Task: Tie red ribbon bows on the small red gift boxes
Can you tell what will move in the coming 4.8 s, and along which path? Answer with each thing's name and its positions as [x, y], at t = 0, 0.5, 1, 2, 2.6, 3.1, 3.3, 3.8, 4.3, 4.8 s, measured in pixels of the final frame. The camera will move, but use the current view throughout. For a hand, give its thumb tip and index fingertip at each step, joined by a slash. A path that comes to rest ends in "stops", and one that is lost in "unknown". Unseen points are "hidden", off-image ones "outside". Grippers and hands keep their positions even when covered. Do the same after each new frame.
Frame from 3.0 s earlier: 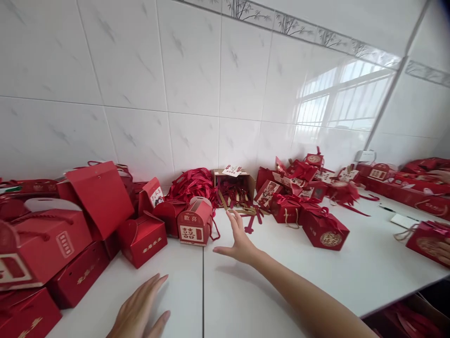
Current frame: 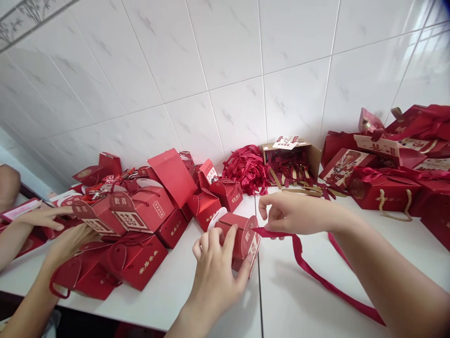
pinkish-red gift box with rope handle: [238, 240] [236, 239] [236, 238] [238, 243] [239, 247] [241, 267] [232, 272] [228, 265] [249, 284] [250, 287]
red satin ribbon: [309, 268] [302, 268] [298, 265] [291, 270] [281, 276] [269, 281] [264, 273] [250, 265] [254, 271] [255, 270]
left hand: [244, 253]/[238, 226] [246, 254]/[241, 230] [246, 257]/[241, 230] [246, 265]/[242, 236] [246, 269]/[244, 242] [255, 291]/[241, 250] [229, 283]/[210, 252] [214, 237]/[209, 233] [227, 254]/[223, 242] [206, 254]/[214, 250]
right hand: [271, 229]/[269, 223] [265, 229]/[265, 225] [254, 226]/[253, 218] [249, 239]/[248, 247] unknown

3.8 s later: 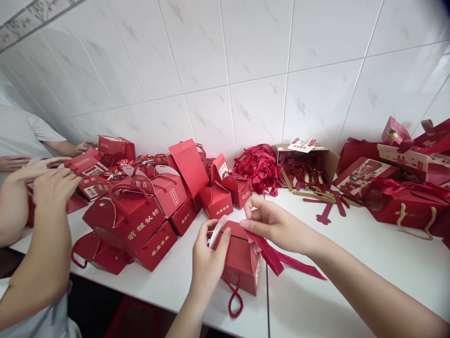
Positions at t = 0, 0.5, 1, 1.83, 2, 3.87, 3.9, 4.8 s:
pinkish-red gift box with rope handle: [239, 256] [260, 277] stops
red satin ribbon: [273, 257] [273, 265] [274, 263] [277, 263] [277, 261] [278, 251] [273, 254] [262, 242]
left hand: [229, 228]/[222, 224] [241, 246]/[236, 234] [223, 243]/[229, 240] [236, 246]/[232, 251] [235, 247]/[231, 251] [246, 240]/[231, 258] [243, 239]/[228, 260] [213, 241]/[221, 238]
right hand: [238, 223]/[253, 221] [228, 240]/[241, 233] [232, 252]/[244, 236] [236, 252]/[245, 239] [239, 256]/[246, 236] [283, 243]/[302, 261] [286, 240]/[305, 264] [311, 252]/[299, 241]

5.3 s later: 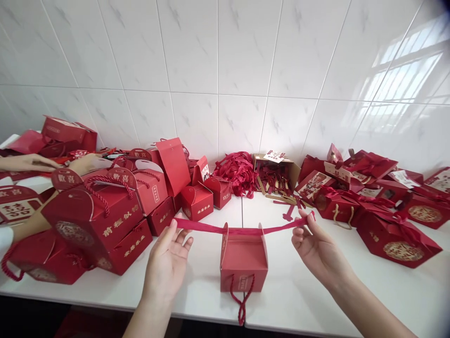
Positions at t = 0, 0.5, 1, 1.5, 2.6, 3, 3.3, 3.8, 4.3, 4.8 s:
red satin ribbon: [243, 231] [244, 231] [249, 235] [251, 237] [254, 181] [243, 192] [243, 192] [246, 217] [245, 240] [244, 240]
left hand: [176, 220]/[179, 215] [170, 214]/[175, 217] [228, 157]/[231, 156] [229, 158]/[235, 167] [260, 172]/[244, 166] [241, 176]/[235, 174] [242, 184]/[242, 183] [202, 197]/[205, 188] [187, 236]/[191, 234] [234, 241]/[233, 228]
right hand: [306, 216]/[301, 211] [312, 215]/[307, 210] [279, 172]/[274, 179] [289, 165]/[283, 168] [259, 176]/[245, 174] [262, 195]/[242, 199] [262, 194]/[243, 191] [296, 208]/[300, 219] [310, 238]/[308, 237] [254, 263]/[246, 229]

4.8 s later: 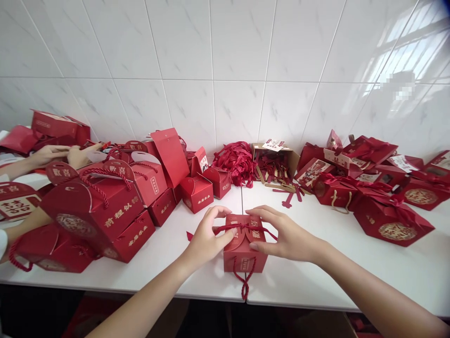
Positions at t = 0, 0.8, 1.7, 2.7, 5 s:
pinkish-red gift box with rope handle: [244, 244] [239, 199] [241, 199] [242, 200] [239, 206]
red satin ribbon: [243, 226] [239, 186] [241, 187] [244, 187] [243, 193]
left hand: [233, 227]/[232, 216] [231, 186]/[228, 183] [227, 191]/[229, 193] [228, 191]/[230, 195] [225, 185]/[228, 198]
right hand: [253, 246]/[245, 216] [249, 189]/[243, 189] [261, 190]/[254, 192] [265, 189]/[257, 192] unknown

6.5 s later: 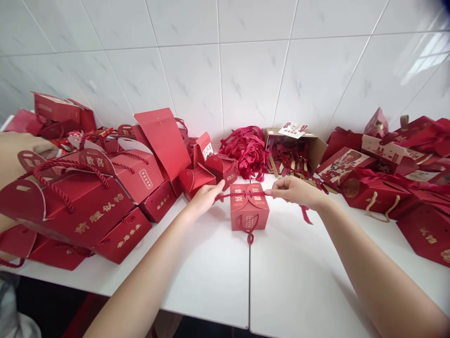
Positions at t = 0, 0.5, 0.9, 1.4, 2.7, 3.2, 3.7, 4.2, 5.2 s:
pinkish-red gift box with rope handle: [249, 207] [247, 215] [248, 223] [247, 223] [245, 221] [239, 215] outside outside outside
red satin ribbon: [248, 193] [248, 190] [248, 198] [251, 197] [241, 202] [240, 195] outside outside outside
small red gift box with gold emblem: [197, 181] [197, 181] [197, 181] [197, 181] [197, 181] [197, 181] [197, 181] [197, 181] [232, 210]
left hand: [228, 186]/[220, 200] [240, 195]/[237, 204] [239, 203]/[246, 207] [246, 203]/[251, 207] [230, 193]/[220, 204] [223, 177]/[219, 182] [218, 175]/[212, 173] unknown
right hand: [264, 193]/[282, 196] [266, 184]/[271, 193] [245, 199]/[252, 206] [254, 206]/[262, 204] [266, 210]/[274, 214] [252, 222]/[246, 173] [354, 132]/[441, 95] [312, 156]/[335, 121] [267, 193]/[260, 180]

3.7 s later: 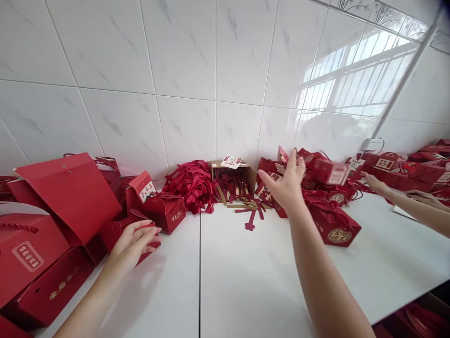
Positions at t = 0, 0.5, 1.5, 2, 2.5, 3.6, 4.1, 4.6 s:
pinkish-red gift box with rope handle: [327, 171] [328, 192] [328, 192] [328, 192] [328, 192] [328, 192] hidden hidden
red satin ribbon: [321, 159] [343, 195] [343, 195] [343, 195] [343, 195] hidden hidden hidden
small red gift box with gold emblem: [125, 235] [125, 235] [170, 266] [175, 262] [181, 258] [175, 262] stops
red satin ribbon: hidden hidden hidden [204, 212] [231, 214] [202, 234] [259, 209] [258, 217]
right hand: [260, 172]/[292, 150] [242, 189]/[251, 163] [218, 228]/[211, 216] [209, 217]/[208, 216] [221, 189]/[220, 185] [226, 242]/[232, 249] unknown

